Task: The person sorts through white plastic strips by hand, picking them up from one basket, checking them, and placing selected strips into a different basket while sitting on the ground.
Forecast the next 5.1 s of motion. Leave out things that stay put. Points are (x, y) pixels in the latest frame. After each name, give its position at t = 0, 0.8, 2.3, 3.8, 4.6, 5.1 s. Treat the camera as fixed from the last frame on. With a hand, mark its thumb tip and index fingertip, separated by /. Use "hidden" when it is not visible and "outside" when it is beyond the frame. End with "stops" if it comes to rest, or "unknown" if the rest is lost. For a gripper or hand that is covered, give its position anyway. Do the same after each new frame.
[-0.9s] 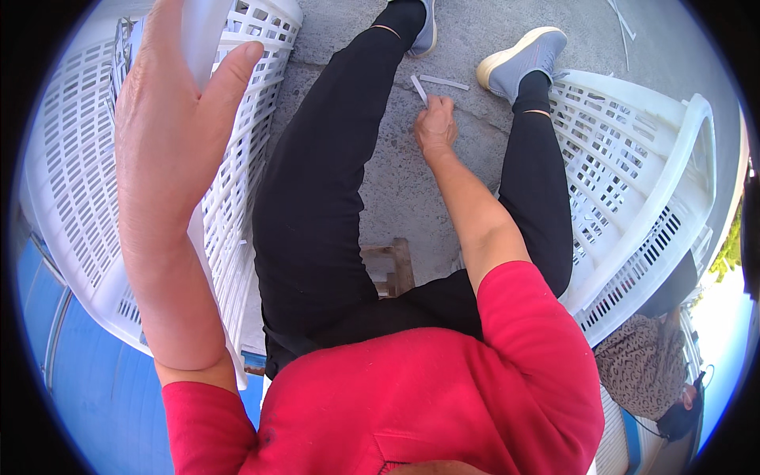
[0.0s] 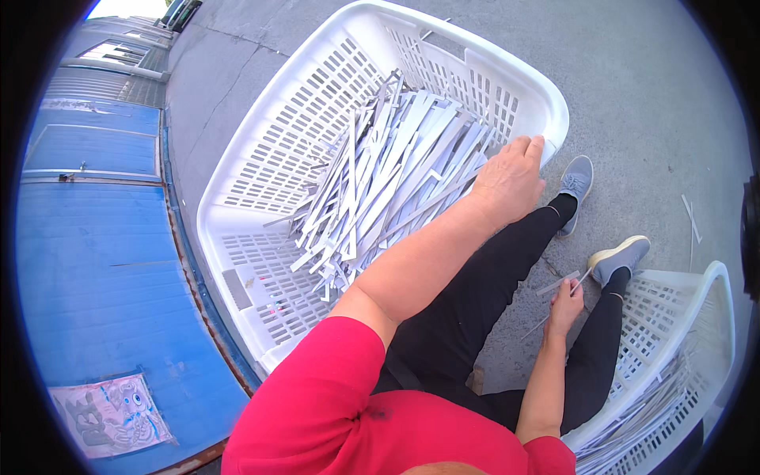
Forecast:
thin white plastic strip: (558, 304) (523, 410) hidden hidden hidden hidden
bundle of long white plastic strips: hidden hidden hidden (613, 429) (611, 435) (621, 455)
left hand: (540, 180)/(537, 141) (517, 392)/(511, 393) (402, 233)/(393, 197) (389, 232)/(391, 200) (398, 250)/(401, 210) (406, 261)/(408, 221)
right hand: (565, 280)/(564, 279) (541, 394)/(530, 381) (549, 454)/(556, 442) (572, 435)/(577, 440) (571, 443)/(574, 436) (592, 455)/(595, 448)

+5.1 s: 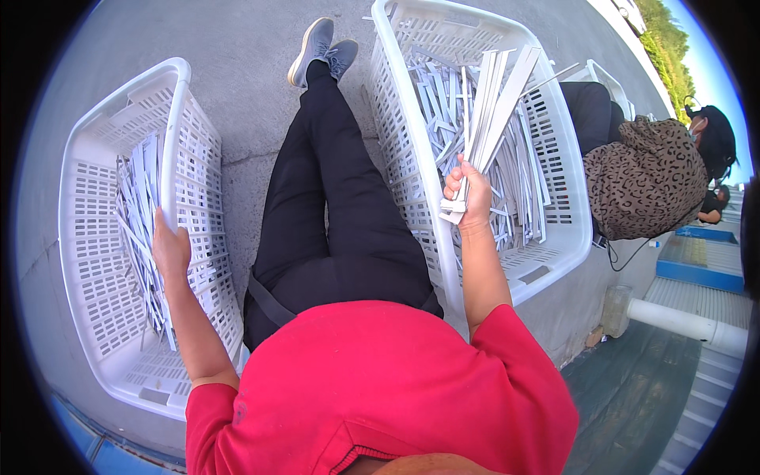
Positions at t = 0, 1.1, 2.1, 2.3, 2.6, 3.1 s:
bundle of long white plastic strips: (487, 131) (418, 13) (256, 102) (317, 123) (386, 129) (386, 126)
left hand: (176, 230)/(156, 208) (225, 189)/(207, 162) (317, 158)/(311, 156) (356, 191)/(352, 178) (362, 209)/(363, 175) (328, 201)/(325, 191)
right hand: (466, 163)/(461, 159) (404, 145)/(422, 126) (318, 222)/(333, 174) (340, 179)/(348, 141) (356, 140)/(353, 138) (350, 150)/(358, 132)

